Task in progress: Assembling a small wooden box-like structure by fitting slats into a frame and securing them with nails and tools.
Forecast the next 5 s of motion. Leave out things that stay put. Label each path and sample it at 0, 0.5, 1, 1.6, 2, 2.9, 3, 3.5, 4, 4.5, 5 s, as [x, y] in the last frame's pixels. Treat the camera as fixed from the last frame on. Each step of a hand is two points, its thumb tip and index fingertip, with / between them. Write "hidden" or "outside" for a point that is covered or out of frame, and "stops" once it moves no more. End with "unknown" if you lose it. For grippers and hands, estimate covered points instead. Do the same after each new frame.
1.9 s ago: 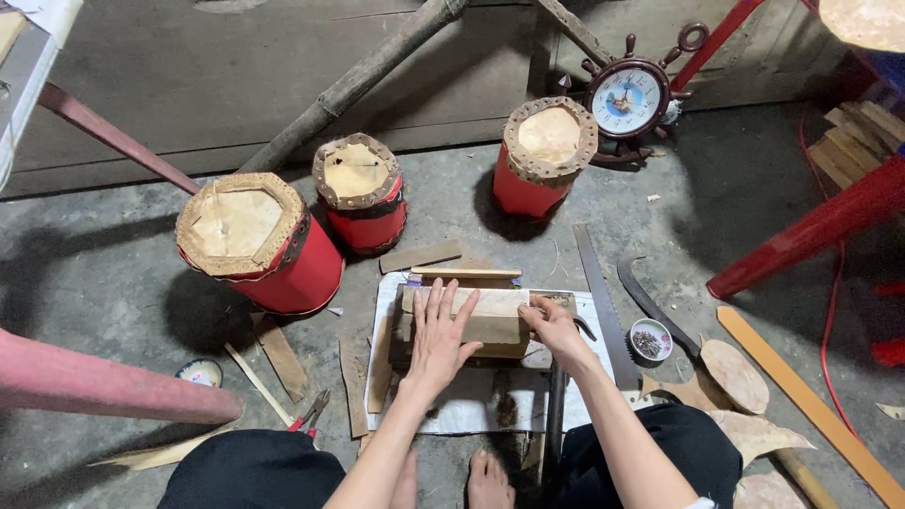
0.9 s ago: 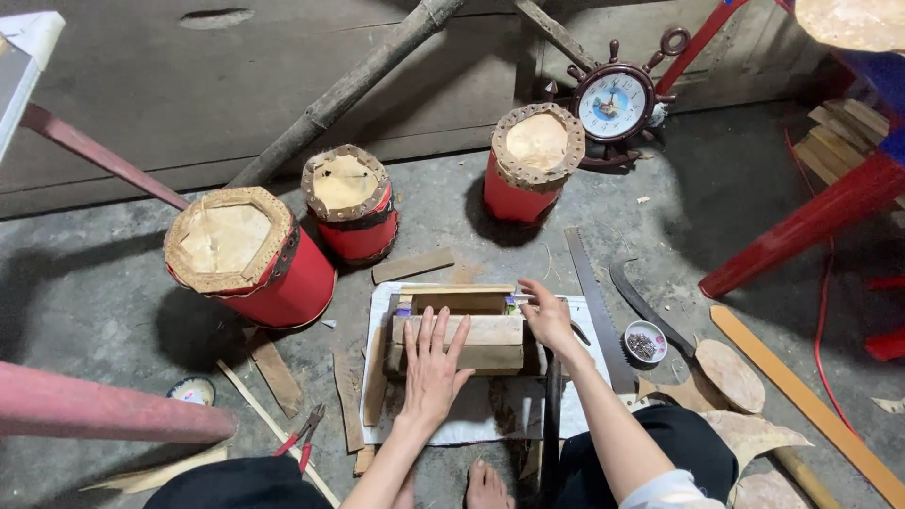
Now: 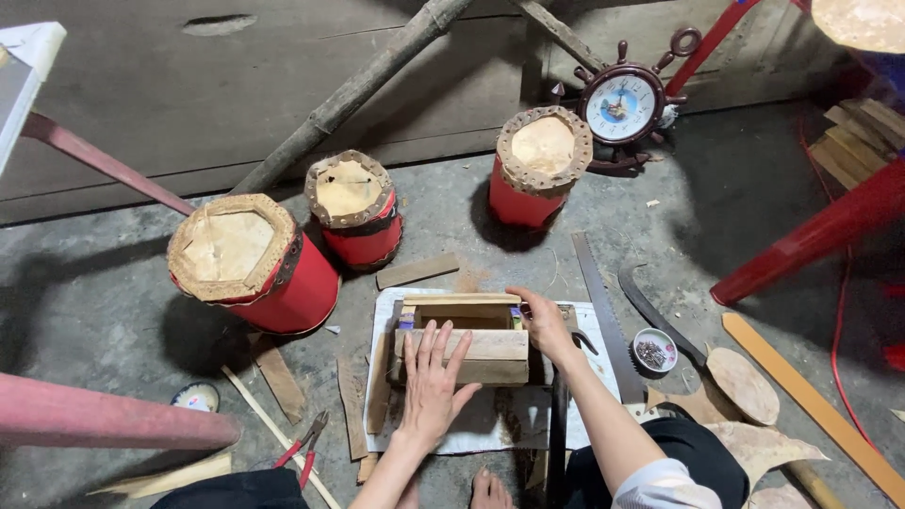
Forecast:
pale wooden slat: [468, 344] [469, 344] [469, 344] [469, 344] [468, 343] [468, 341] [470, 341] [472, 339] [357, 306] [313, 375] [335, 377]
left hand: [476, 385]/[468, 331] [467, 367]/[465, 327] [468, 367]/[464, 328] [468, 373]/[464, 327] [467, 373]/[464, 327] [460, 350]/[461, 322] [456, 344]/[461, 323] [457, 337]/[464, 327] [344, 316]/[341, 299] [304, 381]/[302, 376] [377, 328]/[376, 317]

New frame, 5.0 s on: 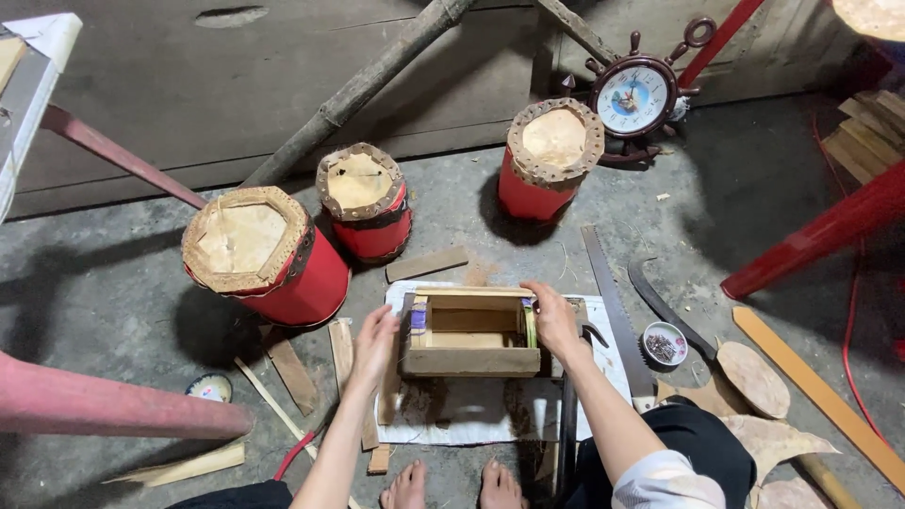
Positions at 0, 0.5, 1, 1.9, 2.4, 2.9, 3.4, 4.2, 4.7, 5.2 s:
slatted wooden drum frame: [472, 332] [472, 329] [472, 327] [471, 326] [470, 328] [471, 328] [471, 327] [474, 321] [456, 297] [452, 289]
left hand: [390, 316]/[388, 305] [428, 324]/[408, 296] [427, 325]/[408, 298] [426, 329]/[411, 298] [424, 323]/[407, 296] [426, 322]/[407, 295] [433, 337]/[401, 305] [426, 365]/[423, 346] [428, 281]/[419, 255] [441, 241]/[446, 217]
right hand: [530, 306]/[519, 283] [541, 301]/[520, 282] [540, 290]/[528, 277] [534, 291]/[526, 273] [533, 308]/[514, 281] [534, 317]/[518, 282] [525, 308]/[517, 282] [531, 291]/[520, 277] [519, 296]/[512, 297] [484, 329]/[491, 329]

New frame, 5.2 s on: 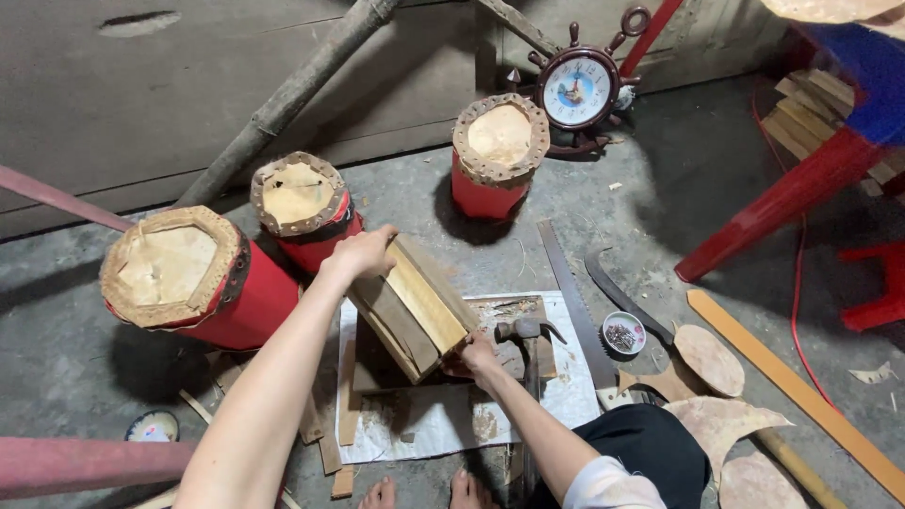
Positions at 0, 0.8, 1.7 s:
left hand: [391, 260]/[396, 232] [400, 247]/[402, 229] [431, 305]/[403, 270]

